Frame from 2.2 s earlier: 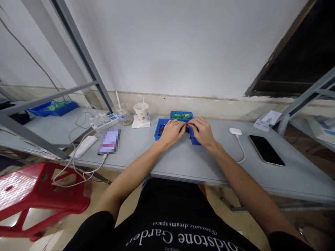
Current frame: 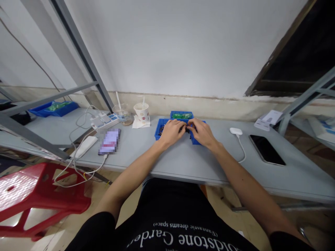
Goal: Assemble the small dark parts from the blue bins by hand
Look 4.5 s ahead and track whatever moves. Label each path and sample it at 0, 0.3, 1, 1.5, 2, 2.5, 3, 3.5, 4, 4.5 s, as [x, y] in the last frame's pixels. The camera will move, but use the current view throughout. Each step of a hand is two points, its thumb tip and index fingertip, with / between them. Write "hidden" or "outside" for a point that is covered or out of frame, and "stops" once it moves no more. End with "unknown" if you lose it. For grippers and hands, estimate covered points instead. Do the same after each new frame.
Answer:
left hand: [185, 126]/[186, 127] [185, 126]/[186, 127] [186, 127]/[186, 127] [186, 127]/[186, 129] [183, 125]/[184, 126] [173, 119]/[177, 115] [176, 122]/[180, 119] [177, 122]/[181, 120] [177, 122]/[182, 119] [179, 123]/[183, 122]
right hand: [188, 126]/[187, 126] [188, 126]/[187, 126] [188, 127]/[186, 122] [188, 126]/[187, 129] [205, 116]/[203, 111] [183, 138]/[177, 137] [184, 141]/[176, 140] [181, 141]/[179, 142] [180, 140]/[179, 140] [182, 137]/[181, 139]

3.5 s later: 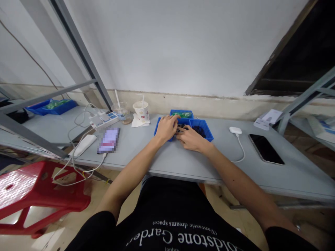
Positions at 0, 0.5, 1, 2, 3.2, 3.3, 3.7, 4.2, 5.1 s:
left hand: [176, 121]/[181, 118] [177, 121]/[181, 118] [178, 122]/[182, 120] [185, 126]/[186, 128] stops
right hand: [181, 140]/[178, 141] [180, 139]/[179, 139] [181, 136]/[180, 138] [190, 123]/[186, 123] [188, 125]/[185, 125] stops

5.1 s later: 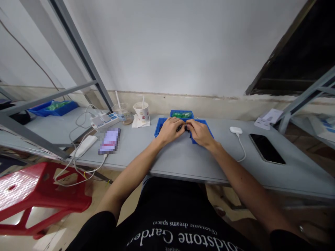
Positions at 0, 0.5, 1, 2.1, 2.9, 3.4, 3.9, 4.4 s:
small dark part: [186, 123] [187, 125] [187, 124] [187, 124] [187, 123] [168, 106] hidden hidden
left hand: [185, 126]/[184, 128] [186, 127]/[186, 129] [185, 125]/[185, 127] [187, 127]/[186, 130] [186, 126]/[185, 129] [168, 109]/[169, 112] [164, 123]/[162, 125] [161, 112]/[163, 111]
right hand: [188, 125]/[185, 126] [187, 125]/[189, 132] [189, 124]/[186, 123] [188, 123]/[189, 131] [188, 124]/[187, 128] [192, 120]/[191, 127] [189, 123]/[190, 129] [185, 126]/[184, 130]

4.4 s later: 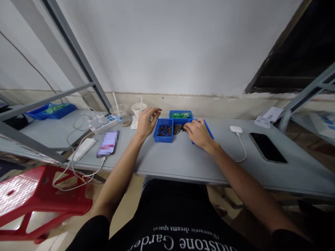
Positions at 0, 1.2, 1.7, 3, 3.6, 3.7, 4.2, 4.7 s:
left hand: [160, 113]/[162, 112] [177, 126]/[178, 126] [184, 125]/[184, 126] [181, 127]/[182, 128] [181, 127]/[182, 128] [180, 126]/[181, 128] [181, 128]/[182, 129] [166, 113]/[167, 115]
right hand: [185, 127]/[184, 130] [182, 127]/[180, 128] [186, 124]/[184, 124] [183, 127]/[181, 128] [184, 127]/[182, 130] [183, 127]/[181, 127] [183, 127]/[182, 129] [194, 117]/[193, 117]

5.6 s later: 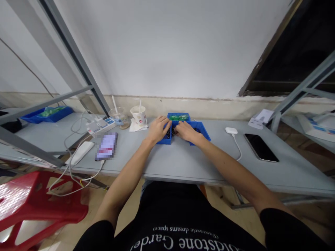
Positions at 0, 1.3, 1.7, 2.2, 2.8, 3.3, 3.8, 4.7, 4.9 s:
left hand: [172, 122]/[171, 126] [176, 131]/[178, 133] [177, 130]/[177, 133] [179, 130]/[179, 133] [179, 130]/[179, 133] [177, 129]/[177, 132] [179, 130]/[179, 132] [166, 121]/[166, 122] [164, 127]/[166, 126]

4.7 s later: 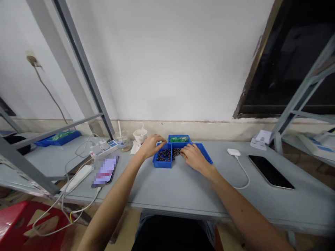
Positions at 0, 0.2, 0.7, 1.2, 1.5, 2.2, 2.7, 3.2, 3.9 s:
left hand: [166, 143]/[167, 144] [165, 149]/[167, 148] [170, 149]/[173, 149] [174, 153]/[177, 152] [174, 153]/[175, 155] [174, 154]/[175, 155] [174, 155]/[175, 155] [174, 154]/[176, 155] [167, 145]/[169, 140]
right hand: [181, 153]/[181, 155] [179, 160]/[177, 160] [180, 161]/[178, 165] [178, 154]/[176, 156] [177, 152]/[173, 153] [176, 153]/[174, 154] [176, 153]/[174, 155] [177, 152]/[177, 158] [181, 168]/[176, 167]

